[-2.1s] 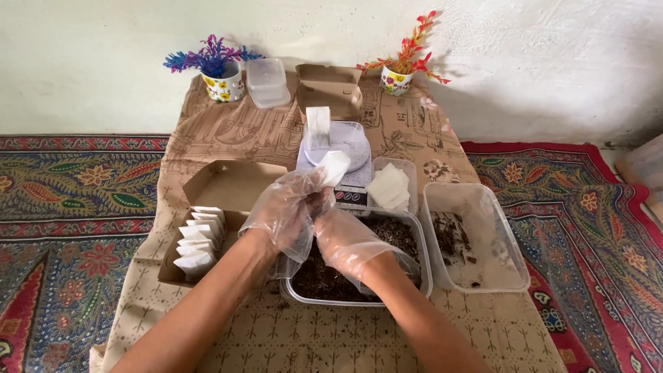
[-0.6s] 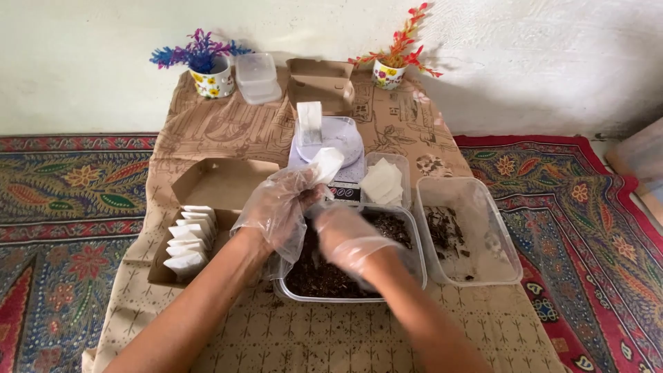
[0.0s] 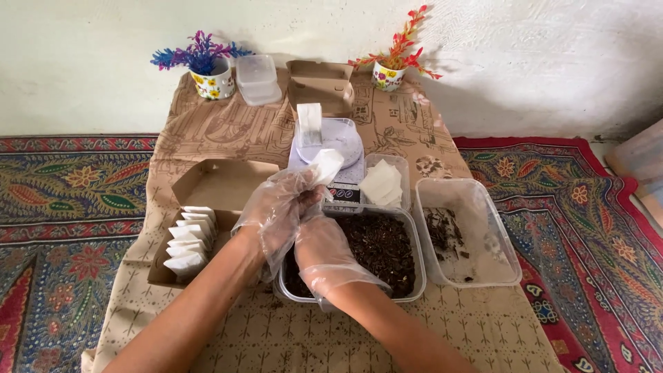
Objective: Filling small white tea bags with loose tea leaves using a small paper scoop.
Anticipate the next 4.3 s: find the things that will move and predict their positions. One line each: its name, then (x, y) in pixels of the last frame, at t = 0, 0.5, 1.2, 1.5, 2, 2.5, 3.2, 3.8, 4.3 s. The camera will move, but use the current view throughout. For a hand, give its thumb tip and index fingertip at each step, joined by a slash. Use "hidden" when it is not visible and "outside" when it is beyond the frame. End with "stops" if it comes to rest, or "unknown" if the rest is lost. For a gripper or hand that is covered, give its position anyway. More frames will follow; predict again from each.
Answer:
white tea bag: (325, 167) (329, 166) (361, 205) (362, 206) (361, 211) (341, 193) (334, 175) (331, 173) (351, 195)
left hand: (316, 177)/(312, 177) (318, 175)/(316, 170) (342, 202)/(349, 202) (344, 202)/(351, 203) (347, 204)/(355, 206) (326, 187)/(321, 188) (321, 180)/(317, 185) (316, 177)/(314, 181) (340, 193)/(339, 187)
right hand: (306, 248)/(307, 243) (332, 239)/(320, 234) (386, 205)/(388, 199) (395, 199)/(387, 205) (396, 203)/(390, 208) (366, 229)/(353, 234) (311, 252)/(310, 246) (325, 244)/(318, 247) (376, 199)/(368, 187)

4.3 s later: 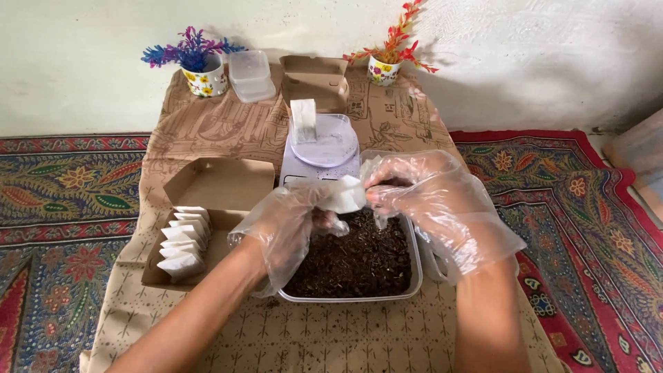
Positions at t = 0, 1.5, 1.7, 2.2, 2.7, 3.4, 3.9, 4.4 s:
white tea bag: (345, 195) (347, 193) (350, 196) (359, 201) (364, 197) (356, 199) (354, 191) (343, 187)
left hand: (334, 193)/(333, 187) (334, 198)/(335, 196) (348, 206)/(352, 199) (347, 222)/(355, 211) (347, 212)/(355, 210) (345, 219)/(353, 207) (345, 199)/(342, 188) (336, 191)/(338, 193)
right hand: (369, 199)/(361, 186) (364, 228)/(351, 162) (341, 209)/(350, 180) (371, 212)/(375, 185) (363, 206)/(371, 187) (358, 198)/(365, 183) (354, 186)/(360, 178) (333, 203)/(333, 181)

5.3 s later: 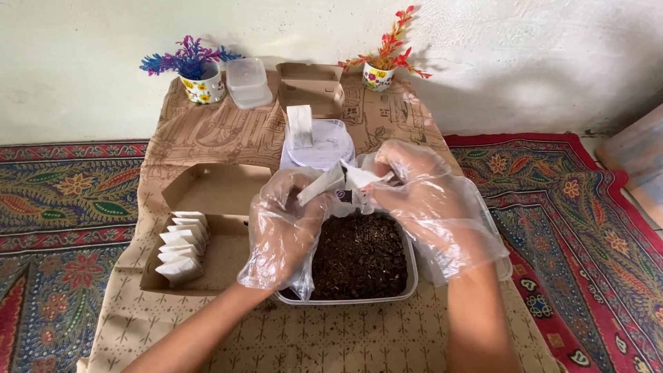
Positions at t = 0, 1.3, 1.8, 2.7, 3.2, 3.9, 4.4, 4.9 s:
white tea bag: (340, 176) (331, 181) (334, 174) (328, 174) (345, 179) (339, 215) (346, 205) (337, 185)
left hand: (326, 184)/(325, 184) (319, 195)/(314, 203) (324, 200)/(322, 168) (317, 181)/(329, 181) (341, 195)/(335, 185) (296, 171)/(314, 170) (321, 188)/(330, 179) (334, 205)/(325, 192)
right hand: (374, 187)/(379, 185) (352, 194)/(354, 189) (330, 200)/(326, 163) (335, 170)/(341, 177) (342, 169)/(352, 169) (343, 203)/(338, 192) (347, 190)/(337, 170) (334, 191)/(344, 175)

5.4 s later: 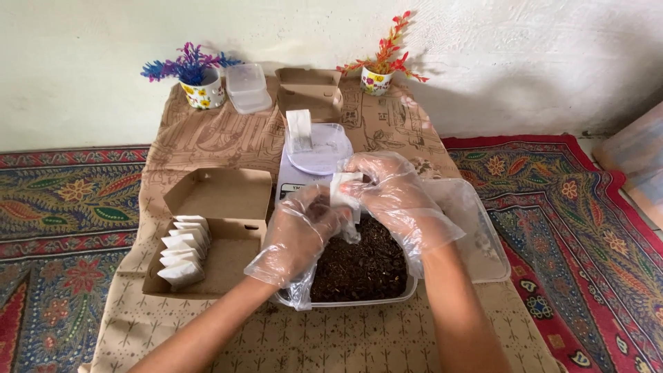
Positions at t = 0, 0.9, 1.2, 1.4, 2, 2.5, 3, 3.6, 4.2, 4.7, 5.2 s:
white tea bag: (346, 193) (327, 133) (323, 136) (327, 131) stops
white tea bag: (299, 131) (299, 131) (299, 131) (294, 131) (330, 155) (320, 187) (311, 186) (311, 191) (309, 188) (314, 187) (318, 186)
left hand: (347, 215)/(340, 201) (338, 223)/(349, 220) (334, 221)/(346, 218) (334, 222)/(346, 219) (307, 186)/(315, 175) (317, 189)/(317, 196) (313, 179)/(308, 185) (311, 179)/(308, 181) (312, 186)/(298, 177) (323, 193)/(315, 171) (324, 192)/(313, 182)
right hand: (343, 182)/(340, 178) (335, 121)/(339, 111) (312, 118)/(316, 82) (314, 116)/(319, 122) (346, 151)/(340, 147) (324, 188)/(329, 174) (328, 186)/(331, 184) (320, 182)/(313, 171) (318, 184)/(312, 177) (312, 177)/(312, 171) (314, 181)/(314, 170)

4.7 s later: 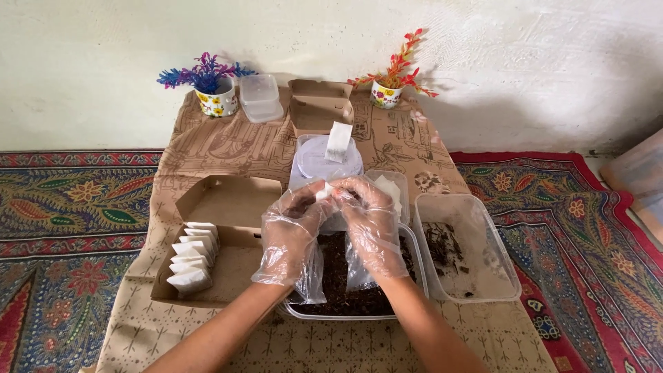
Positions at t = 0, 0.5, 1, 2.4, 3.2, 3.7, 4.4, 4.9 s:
white tea bag: (326, 198) (331, 197) (326, 205) (336, 213) (231, 249) (193, 272) (188, 291) (188, 291)
left hand: (334, 204)/(326, 182) (334, 202)/(323, 192) (326, 189)/(319, 181) (334, 190)/(333, 187) (325, 241)/(347, 223) (344, 230)/(358, 217) (316, 242)/(328, 238) (350, 236)/(349, 235)
right hand: (323, 187)/(324, 182) (326, 192)/(327, 181) (328, 192)/(323, 185) (349, 204)/(339, 202) (260, 250)/(232, 247) (214, 284)/(204, 285) (220, 161)/(224, 169) (350, 138)/(361, 128)

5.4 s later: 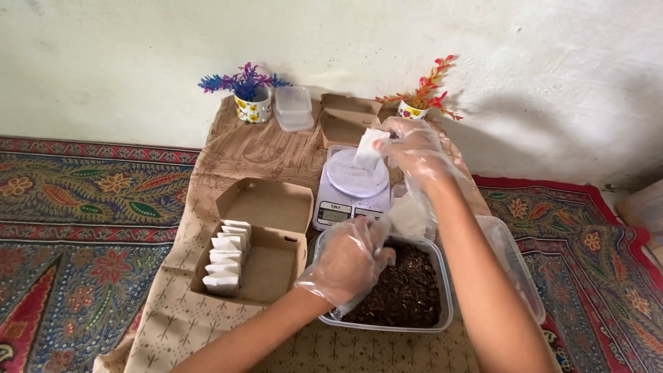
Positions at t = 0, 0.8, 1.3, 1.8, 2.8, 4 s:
white tea bag: (370, 148) (367, 203) (364, 204) (361, 208) (367, 207) (373, 211)
left hand: (386, 246)/(382, 248) (368, 207)/(362, 204) (367, 208)/(361, 205) (365, 212)/(360, 203) (363, 210)/(364, 193) (367, 213)/(369, 200)
right hand: (382, 142)/(383, 136) (371, 207)/(382, 208) (372, 202)/(368, 198) (364, 202)/(364, 196) (370, 202)/(363, 201) (371, 204)/(371, 202)

